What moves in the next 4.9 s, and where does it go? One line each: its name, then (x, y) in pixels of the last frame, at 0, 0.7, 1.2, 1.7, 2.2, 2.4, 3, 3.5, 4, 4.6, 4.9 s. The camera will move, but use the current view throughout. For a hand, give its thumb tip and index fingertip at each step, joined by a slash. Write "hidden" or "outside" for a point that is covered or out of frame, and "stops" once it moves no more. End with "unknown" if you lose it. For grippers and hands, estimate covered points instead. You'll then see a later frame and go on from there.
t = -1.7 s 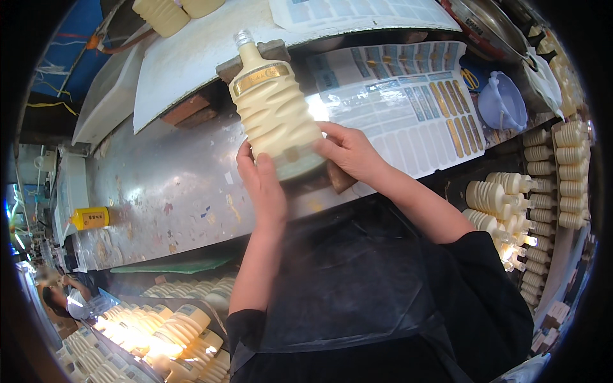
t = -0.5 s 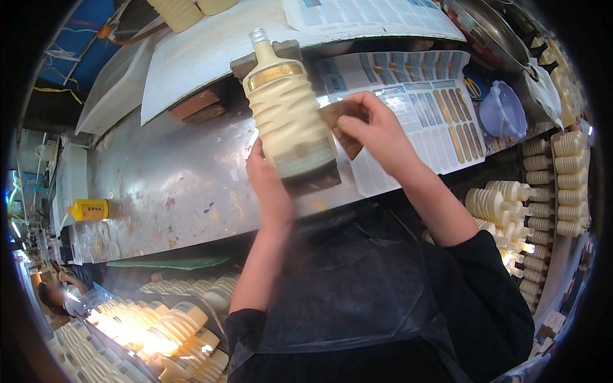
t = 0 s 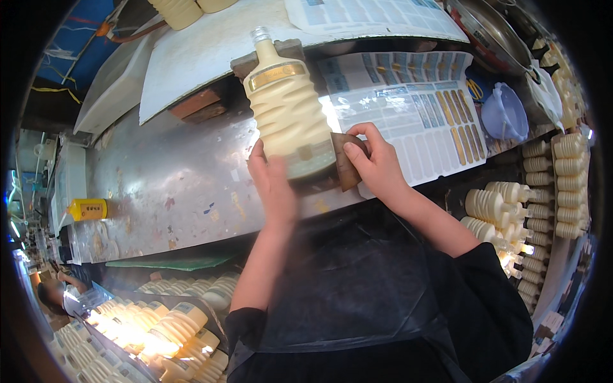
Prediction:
cream ribbed bottle: (288, 115) (290, 111) (294, 110) (298, 110) (293, 112) (290, 113) (290, 113) (292, 112) (289, 117) (274, 134) (257, 176)
flat brown scraper card: (347, 159) (342, 149) (338, 139) (342, 147) (326, 161) (336, 165) (343, 163) (348, 140) (353, 117) (279, 114) (246, 117)
left hand: (270, 154)/(262, 139) (274, 160)/(273, 144) (319, 171)/(283, 140) (322, 171)/(289, 140) (309, 168)/(274, 145) (289, 156)/(266, 145) (276, 152)/(267, 143) (269, 155)/(268, 146) (245, 98)/(241, 87) (242, 81)/(247, 82) (213, 160)/(211, 155)
right hand: (348, 147)/(351, 134) (320, 181)/(309, 168) (343, 133)/(340, 104) (350, 149)/(346, 130) (332, 161)/(329, 145) (339, 152)/(340, 138) (344, 148)/(347, 138) (305, 173)/(304, 160) (355, 104)/(353, 93) (299, 140)/(274, 127) (280, 194)/(252, 182)

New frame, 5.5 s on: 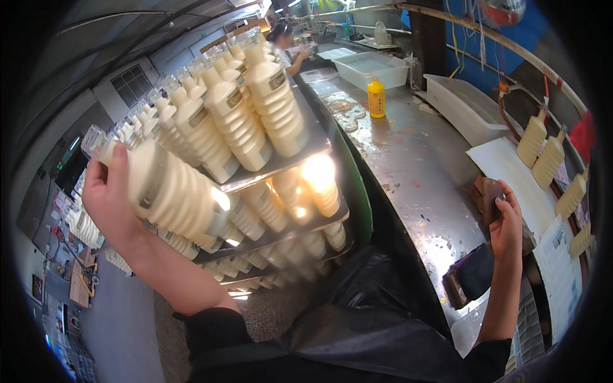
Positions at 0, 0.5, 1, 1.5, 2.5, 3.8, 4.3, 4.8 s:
cream ribbed bottle: (170, 191) (176, 160) hidden hidden hidden hidden hidden hidden
cream ribbed bottle: (532, 140) (532, 140) (532, 140) (532, 140) (536, 139) (484, 264) (480, 259) (484, 255)
flat brown scraper card: (491, 201) (489, 209) (514, 233) (519, 309) (515, 321) hidden hidden hidden
left hand: (115, 143)/(118, 140) (152, 113)/(145, 136) (150, 72)/(136, 62) (539, 119)/(531, 90) (548, 111)/(542, 105) (488, 265)/(495, 232) (481, 262)/(490, 228) (486, 255)/(491, 224)
right hand: (499, 200)/(497, 179) (495, 207)/(494, 189) (522, 234)/(523, 217) (523, 276)/(514, 280) (523, 292)/(516, 293) unknown

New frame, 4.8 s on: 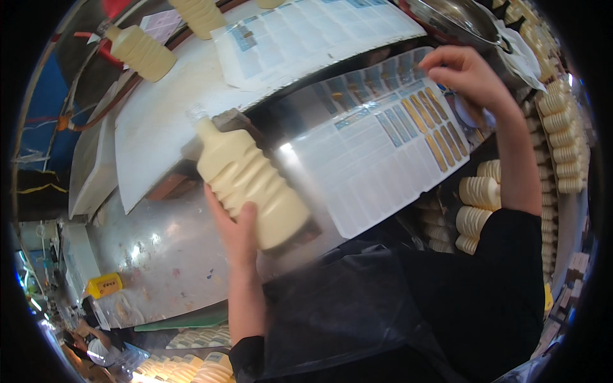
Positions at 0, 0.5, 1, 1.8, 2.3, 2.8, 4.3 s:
flat brown scraper card: hidden hidden hidden hidden hidden (414, 226) (290, 179)
gold label strip: (436, 152) (436, 152) (436, 152) (438, 155) (439, 166) hidden (219, 161)
narrow blue label strip: (389, 129) (388, 132) (391, 135) (394, 143) stops
left hand: (247, 204)/(207, 181) (239, 200)/(209, 177) (237, 196)/(210, 176) (237, 195)/(208, 177) (350, 205)/(349, 188) (365, 185)/(364, 179) (204, 180)/(205, 183)
right hand: (430, 71)/(426, 70) (403, 152)/(396, 143) (409, 167)/(398, 150) (439, 189)/(437, 169) (438, 180)/(437, 176) (384, 188)/(367, 170) (240, 148)/(258, 149)

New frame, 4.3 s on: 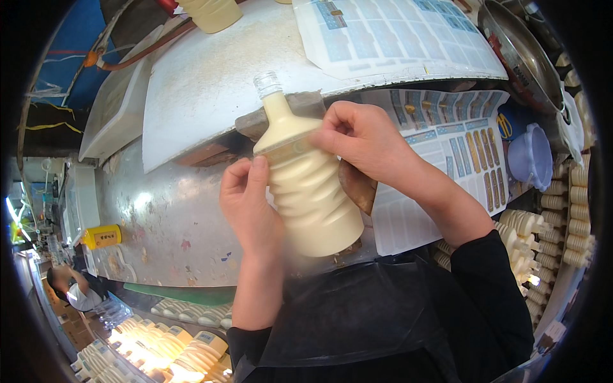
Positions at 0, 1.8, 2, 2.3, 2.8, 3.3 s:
flat brown scraper card: (358, 188) (360, 186) (360, 187) (361, 187) (368, 175) (343, 134)
left hand: (255, 160)/(255, 163) (279, 150)/(260, 137) stops
right hand: (312, 137)/(330, 144) (313, 132)/(315, 126) (314, 134)/(316, 127) (314, 135)/(314, 126) (333, 114)/(323, 119) (349, 128)/(349, 108)

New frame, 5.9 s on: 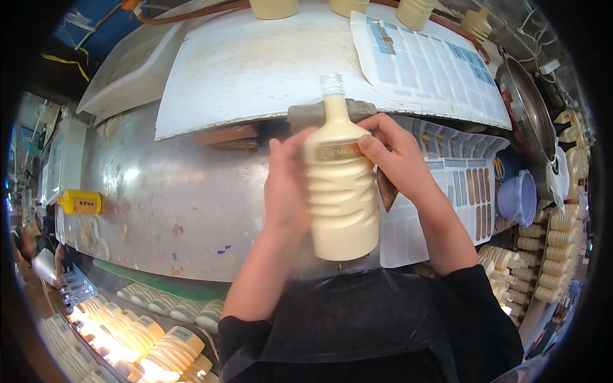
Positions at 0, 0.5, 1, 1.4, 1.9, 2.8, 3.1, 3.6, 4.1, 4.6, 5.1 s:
flat brown scraper card: (386, 189) (384, 193) (376, 195) (375, 193) (336, 130) (349, 138) (353, 132) (358, 124) (363, 116) (373, 110) (307, 107)
left hand: (276, 139)/(312, 130) (313, 144)/(315, 134) (313, 142)/(310, 136) (310, 141)/(309, 136) (304, 135)/(307, 131) (304, 133)/(318, 131) (284, 135)/(313, 130) (271, 142)/(310, 130) (316, 151)/(309, 135) (298, 148)/(301, 136) (291, 144)/(312, 134)
right hand: (354, 142)/(359, 134) (353, 144)/(359, 136) (349, 144)/(358, 136) (353, 137)/(357, 134) (349, 141)/(349, 111) (365, 137)/(364, 115) (342, 195)/(335, 187) (313, 181)/(312, 170) (369, 114)/(367, 86) (376, 115)/(379, 87) (316, 121)/(317, 94)

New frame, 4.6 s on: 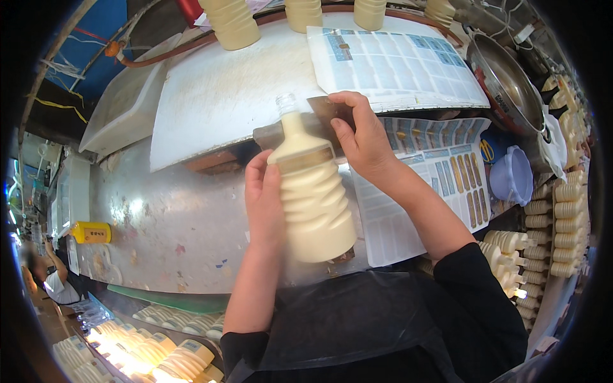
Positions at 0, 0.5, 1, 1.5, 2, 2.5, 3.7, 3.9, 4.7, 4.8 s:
flat brown scraper card: (331, 119) (262, 130) (333, 123) (320, 124) (377, 105) (392, 139) hidden hidden (373, 263) (372, 263)
gold label strip: (304, 161) (304, 160) (305, 158) (300, 158) (301, 162) (303, 161) (299, 149) stops
blue label with gold emblem: (339, 47) (339, 47) (339, 47) (339, 47) (339, 47) (358, 72) (323, 238) (329, 236) (323, 236) (323, 236)
left hand: (269, 165)/(273, 153) (259, 163)/(280, 151) (273, 164)/(279, 155) (312, 203)/(272, 164) (319, 212)/(268, 170) (320, 214)/(269, 175) (311, 230)/(280, 203) (305, 231)/(279, 204) stops
right hand: (336, 122)/(334, 96) (271, 140)/(270, 116) (340, 121)/(341, 98) (327, 137)/(325, 108) (368, 68)/(364, 67) (378, 98)/(371, 93) (360, 237)/(346, 239) (373, 233)/(359, 231) (337, 231)/(338, 207) (338, 230)/(339, 206)

